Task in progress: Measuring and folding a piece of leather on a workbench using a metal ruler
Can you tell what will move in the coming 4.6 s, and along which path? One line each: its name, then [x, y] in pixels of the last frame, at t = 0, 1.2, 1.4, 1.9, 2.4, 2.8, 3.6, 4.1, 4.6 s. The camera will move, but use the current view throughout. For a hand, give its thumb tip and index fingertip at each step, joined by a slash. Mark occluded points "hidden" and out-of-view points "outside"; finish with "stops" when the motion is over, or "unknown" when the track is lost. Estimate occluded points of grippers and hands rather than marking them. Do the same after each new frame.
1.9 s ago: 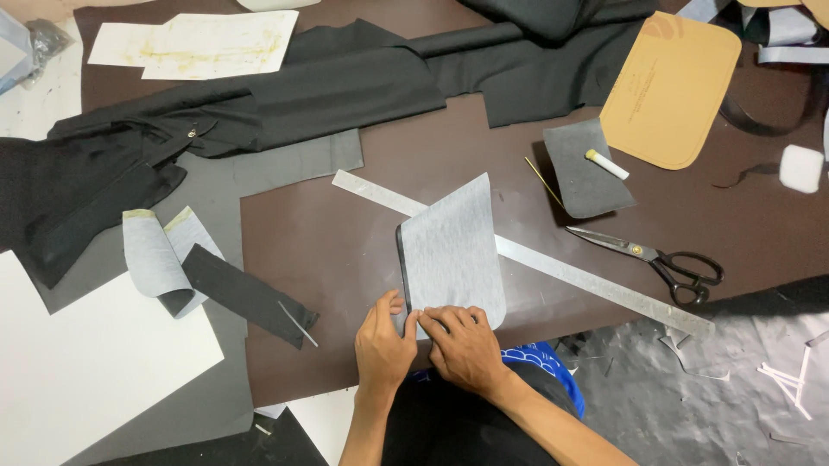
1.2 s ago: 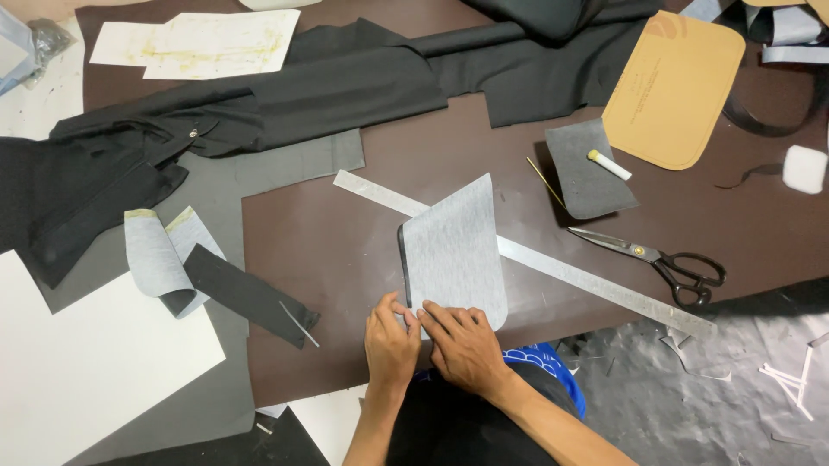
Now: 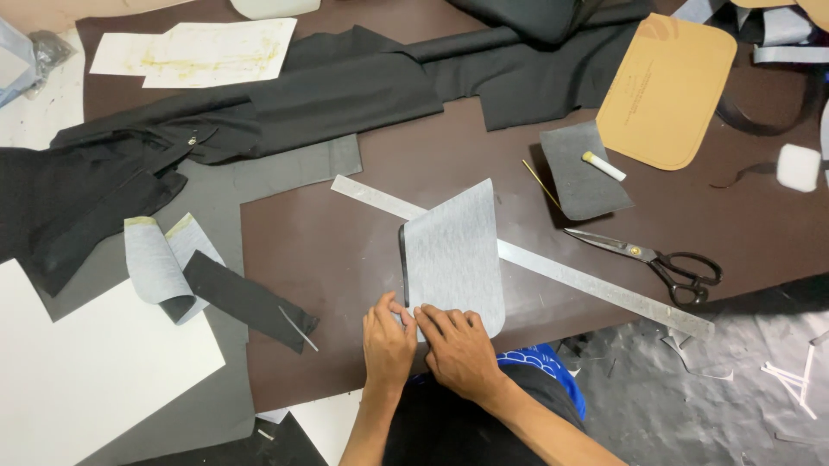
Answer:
light grey leather panel with rounded corners: [453, 267] [454, 274] [457, 274] [456, 276] [454, 274] [434, 273] [421, 271] [378, 255] [389, 272]
left hand: [400, 308]/[393, 294] [405, 322]/[399, 301] [403, 319]/[400, 302] [414, 324]/[403, 305] [406, 316]/[404, 306] [400, 336]/[400, 332] [390, 292]/[362, 280] [386, 313]/[337, 270] [341, 376]/[347, 342]
right hand: [434, 344]/[418, 309] [426, 350]/[421, 333] [425, 351]/[424, 334] [427, 335]/[431, 332] [421, 344]/[418, 320] [435, 353]/[421, 335] [469, 335]/[466, 334] [449, 254]/[443, 260] [490, 312]/[467, 292]

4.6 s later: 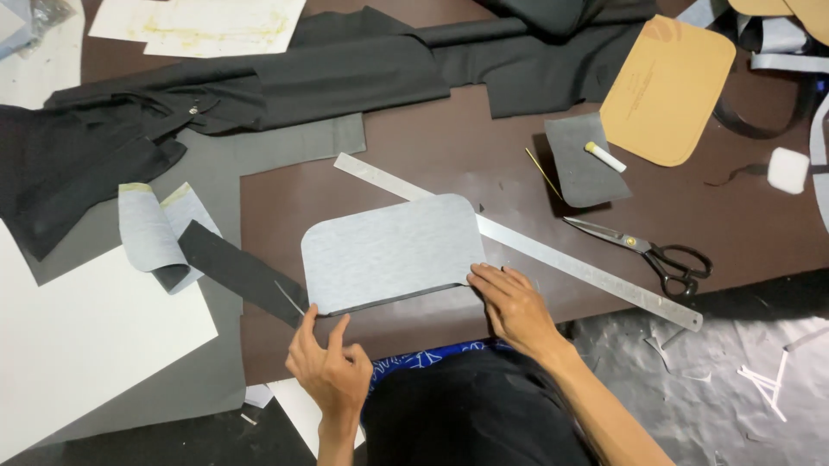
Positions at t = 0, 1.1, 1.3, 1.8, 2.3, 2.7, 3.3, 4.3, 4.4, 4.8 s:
left hand: [340, 353]/[347, 319] [452, 266]/[447, 226] [452, 265]/[445, 225] [452, 265]/[444, 224] [454, 259]/[442, 219] [454, 257]/[442, 220] [436, 253]/[433, 219] [433, 253]/[431, 219] [428, 250]/[431, 219] [422, 245]/[431, 218]
right hand: [489, 298]/[468, 277] [458, 292]/[462, 289] [459, 288]/[461, 291] [462, 291]/[467, 288] [459, 289]/[454, 268] [460, 291]/[461, 281] [448, 285]/[439, 274] [439, 288]/[428, 279] [431, 293]/[422, 271] [433, 289]/[431, 292]

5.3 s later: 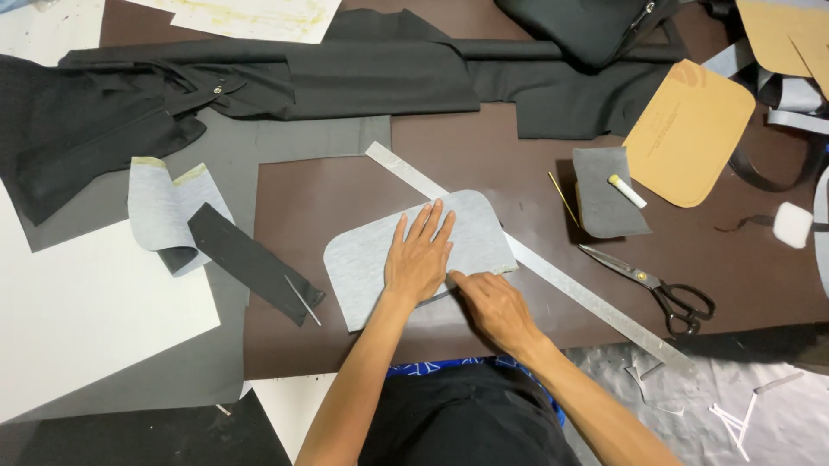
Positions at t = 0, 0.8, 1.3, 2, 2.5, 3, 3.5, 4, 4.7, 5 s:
left hand: [449, 244]/[452, 215] [438, 254]/[438, 221] [446, 266]/[433, 222] stops
right hand: [467, 289]/[455, 279] [458, 291]/[444, 282] [459, 300]/[449, 299] [455, 289]/[442, 271] [451, 298]/[445, 281] [447, 310]/[443, 303] [450, 296]/[443, 286] [446, 300]/[440, 294] [443, 300]/[443, 299] [448, 318]/[448, 318]

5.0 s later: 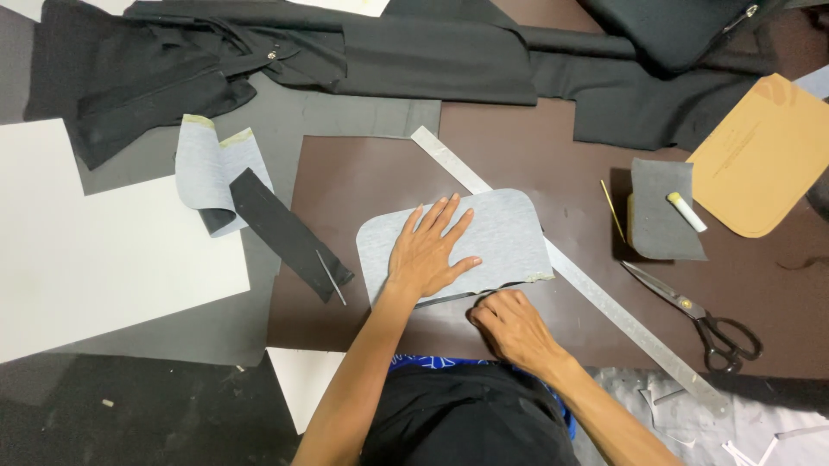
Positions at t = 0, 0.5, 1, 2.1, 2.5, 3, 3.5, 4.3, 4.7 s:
left hand: [481, 260]/[471, 213] [482, 254]/[472, 218] [470, 269]/[471, 225] [467, 268]/[469, 227] [463, 268]/[469, 225] [467, 268]/[468, 225] [468, 269]/[470, 226] [464, 261]/[470, 223] [471, 247]/[471, 213]
right hand: [476, 317]/[475, 317] [478, 288]/[471, 282] [474, 298]/[467, 291] [467, 296]/[459, 284] [462, 293]/[456, 274] [463, 300]/[461, 298] [468, 301]/[470, 302] [467, 296]/[458, 277] [478, 282]/[465, 272]

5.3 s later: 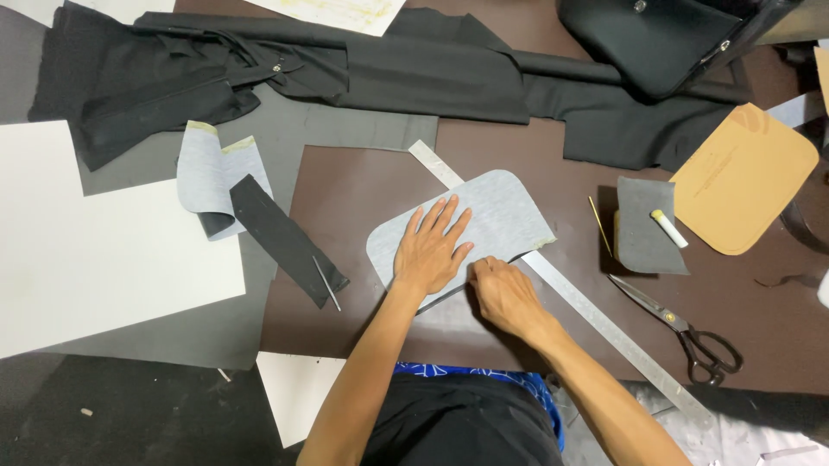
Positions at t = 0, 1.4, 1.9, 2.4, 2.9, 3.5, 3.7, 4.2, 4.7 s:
right hand: [473, 284]/[477, 280] [467, 291]/[462, 281] [466, 289]/[472, 284] [471, 288]/[460, 274] [471, 288]/[463, 266] [466, 290]/[463, 285] [471, 289]/[469, 283] [469, 288]/[471, 288] [470, 286]/[469, 276]

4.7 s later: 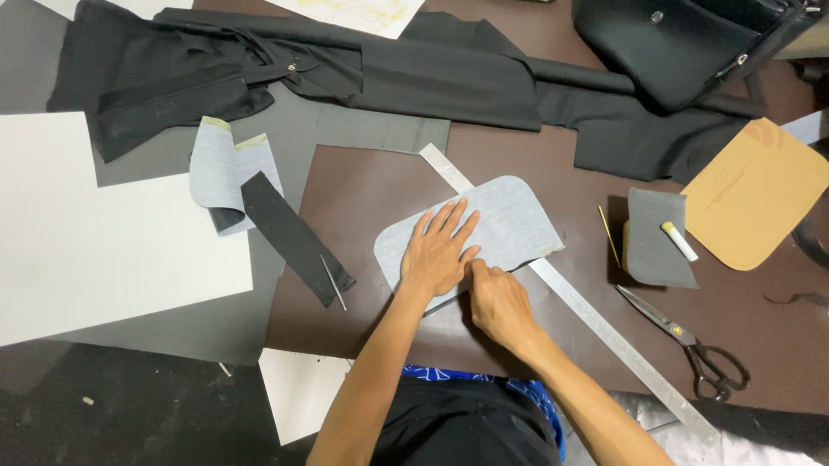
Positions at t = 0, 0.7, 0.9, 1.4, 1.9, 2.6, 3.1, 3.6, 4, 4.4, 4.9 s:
left hand: [477, 248]/[477, 215] [477, 248]/[476, 215] [477, 248]/[476, 214] [462, 238]/[468, 215] [459, 266]/[461, 230] stops
right hand: [477, 291]/[476, 281] [473, 296]/[470, 294] [473, 302]/[470, 299] [466, 300]/[465, 277] [466, 302]/[458, 296] [467, 305]/[467, 302] [455, 301]/[452, 289] [453, 305]/[448, 303] [453, 307]/[455, 305] [447, 308]/[440, 297] [451, 315]/[442, 307]

